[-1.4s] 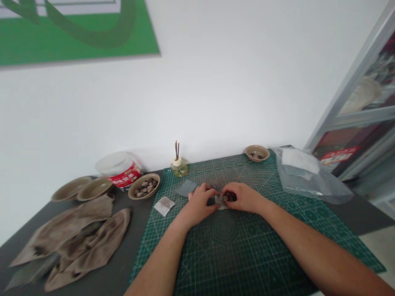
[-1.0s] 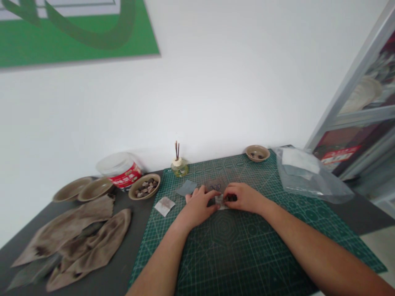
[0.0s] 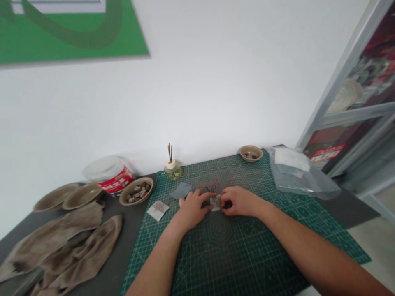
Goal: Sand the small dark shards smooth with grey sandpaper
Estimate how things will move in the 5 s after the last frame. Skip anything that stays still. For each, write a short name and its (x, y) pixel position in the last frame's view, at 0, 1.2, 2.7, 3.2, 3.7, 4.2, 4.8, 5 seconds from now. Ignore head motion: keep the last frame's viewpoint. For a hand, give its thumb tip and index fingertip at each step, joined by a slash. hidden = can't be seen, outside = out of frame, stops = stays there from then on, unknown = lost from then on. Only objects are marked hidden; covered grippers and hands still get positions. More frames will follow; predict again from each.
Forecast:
small dark shard: hidden hidden hidden hidden hidden (214, 193) (209, 187) (207, 187)
left hand: (211, 207)/(216, 197) (211, 207)/(215, 198) (211, 208)/(215, 198) (212, 209)/(216, 199) (212, 208)/(216, 198) (216, 197)/(217, 196) (210, 190)/(210, 184) (209, 190)/(208, 182)
right hand: (225, 211)/(223, 210) (223, 207)/(222, 208) (222, 208)/(223, 208) (220, 207)/(221, 208) (224, 212)/(223, 212) (218, 193)/(220, 190) (222, 217)/(215, 200) (222, 215)/(215, 196)

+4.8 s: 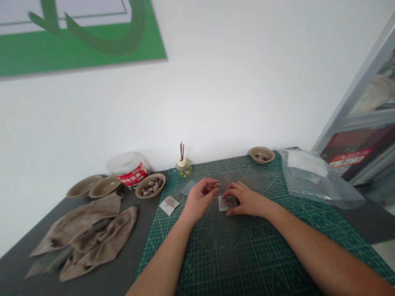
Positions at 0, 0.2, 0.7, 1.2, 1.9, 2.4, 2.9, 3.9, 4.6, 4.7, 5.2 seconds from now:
worn grey sandpaper piece: (226, 203) (227, 204) (230, 200) (228, 199) (229, 186) (231, 191) (231, 191) (230, 189) (230, 186) (229, 186) (230, 189)
small dark shard: (218, 186) (216, 186) (214, 185) (216, 187) (222, 190) stops
left hand: (218, 189)/(218, 183) (217, 189)/(216, 181) (212, 182)/(214, 180) (217, 186)/(214, 186) (221, 195)/(221, 191) (223, 195)/(223, 195) (224, 196)/(222, 198) (225, 195)/(223, 198) (223, 195)/(224, 196) (222, 195)/(223, 196) (224, 197)/(225, 200)
right hand: (229, 217)/(223, 199) (230, 215)/(223, 196) (228, 204)/(225, 201) (229, 207)/(229, 205) (228, 191)/(228, 180) (228, 187)/(226, 192) (228, 188)/(226, 189) (227, 187)/(226, 193) (227, 188)/(225, 188) (227, 190)/(225, 189) (226, 192)/(227, 193)

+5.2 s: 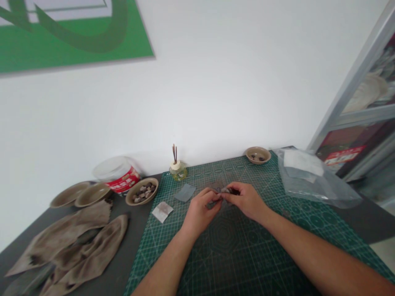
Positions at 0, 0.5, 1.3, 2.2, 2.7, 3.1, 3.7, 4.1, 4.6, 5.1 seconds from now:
left hand: (220, 202)/(221, 205) (220, 200)/(221, 202) (218, 198)/(218, 201) (221, 201)/(221, 204) (221, 200)/(222, 202) (221, 202)/(222, 205) (215, 195)/(213, 198) (220, 197)/(217, 193) (223, 201)/(223, 198) (222, 202)/(222, 203)
right hand: (222, 196)/(223, 197) (224, 196)/(225, 200) (225, 198)/(227, 206) (223, 197)/(222, 196) (225, 193)/(225, 192) (224, 195)/(224, 199) (224, 197)/(230, 202) (230, 187)/(229, 186) (226, 188)/(226, 187) (224, 196)/(224, 192)

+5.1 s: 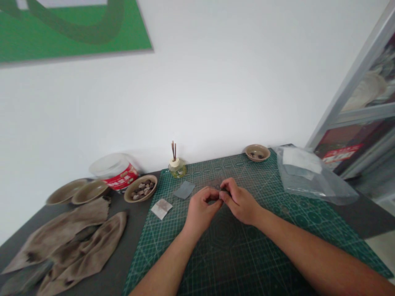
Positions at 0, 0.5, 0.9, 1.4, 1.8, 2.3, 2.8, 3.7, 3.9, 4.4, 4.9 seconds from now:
worn grey sandpaper piece: (223, 192) (224, 193) (229, 189) (225, 196) (233, 181) (225, 193) (225, 197) (232, 183) (225, 193) (224, 195) (231, 183)
left hand: (221, 199)/(221, 200) (223, 199)/(223, 199) (222, 198)/(221, 195) (223, 200)/(223, 199) (222, 197)/(222, 190) (223, 201)/(224, 199) (223, 205)/(224, 203) (223, 199)/(221, 195) (226, 202)/(222, 200) (227, 202)/(222, 203) (222, 198)/(216, 197)
right hand: (223, 193)/(223, 189) (224, 195)/(223, 189) (229, 189)/(228, 186) (225, 196)/(224, 190) (233, 179)/(233, 180) (226, 192)/(224, 187) (225, 197)/(225, 190) (233, 184)/(233, 180) (226, 192)/(225, 187) (224, 197)/(223, 190) (230, 185)/(230, 183)

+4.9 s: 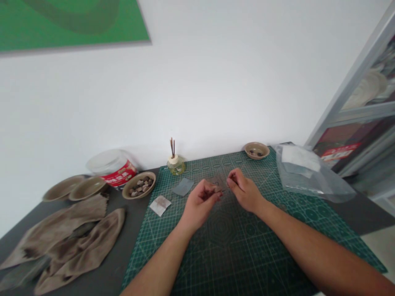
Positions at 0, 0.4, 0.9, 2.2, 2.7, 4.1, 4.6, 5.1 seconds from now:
worn grey sandpaper piece: (230, 180) (224, 185) (222, 183) (231, 212) (228, 207) stops
small dark shard: (220, 192) (217, 187) (216, 186) (225, 204) (233, 208) (234, 210) (233, 203) (230, 205)
left hand: (221, 195)/(215, 194) (216, 189)/(211, 189) (215, 190)/(212, 188) (221, 211)/(226, 206) (223, 212)/(226, 211) (222, 210)/(225, 202) stops
right hand: (229, 182)/(229, 180) (222, 189)/(222, 181) (222, 188)/(221, 181) (232, 213)/(230, 208) (232, 214)/(233, 215) (236, 215)/(234, 215) (234, 209)/(234, 211) (232, 211)/(233, 213)

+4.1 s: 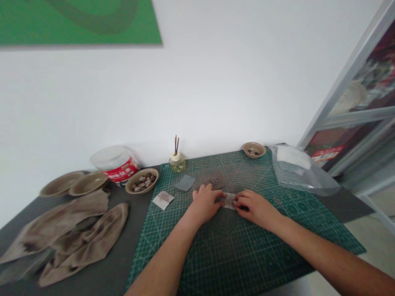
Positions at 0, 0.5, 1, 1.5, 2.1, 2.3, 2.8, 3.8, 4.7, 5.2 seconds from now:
worn grey sandpaper piece: (229, 201) (229, 200) (227, 201) (228, 201) (227, 201) (228, 200) (227, 201) (231, 205) (233, 192) (244, 174)
small dark shard: (235, 203) (233, 197) (230, 199) (234, 199) (232, 201) (235, 198) (230, 198) (228, 193) (208, 182) (206, 180)
left hand: (223, 203)/(226, 196) (223, 203)/(226, 196) (222, 203)/(226, 196) (223, 203)/(226, 196) (223, 203)/(226, 197) (224, 203)/(226, 197) (223, 203)/(226, 197) (229, 195)/(228, 196) (211, 183)/(209, 184) (208, 180)/(206, 181)
right hand: (236, 207)/(234, 208) (234, 202)/(234, 204) (233, 204)/(233, 205) (233, 202)/(234, 204) (232, 204)/(233, 206) (233, 202)/(235, 205) (232, 203)/(233, 205) (230, 198)/(229, 192) (231, 207)/(234, 191) (242, 180)/(241, 176)

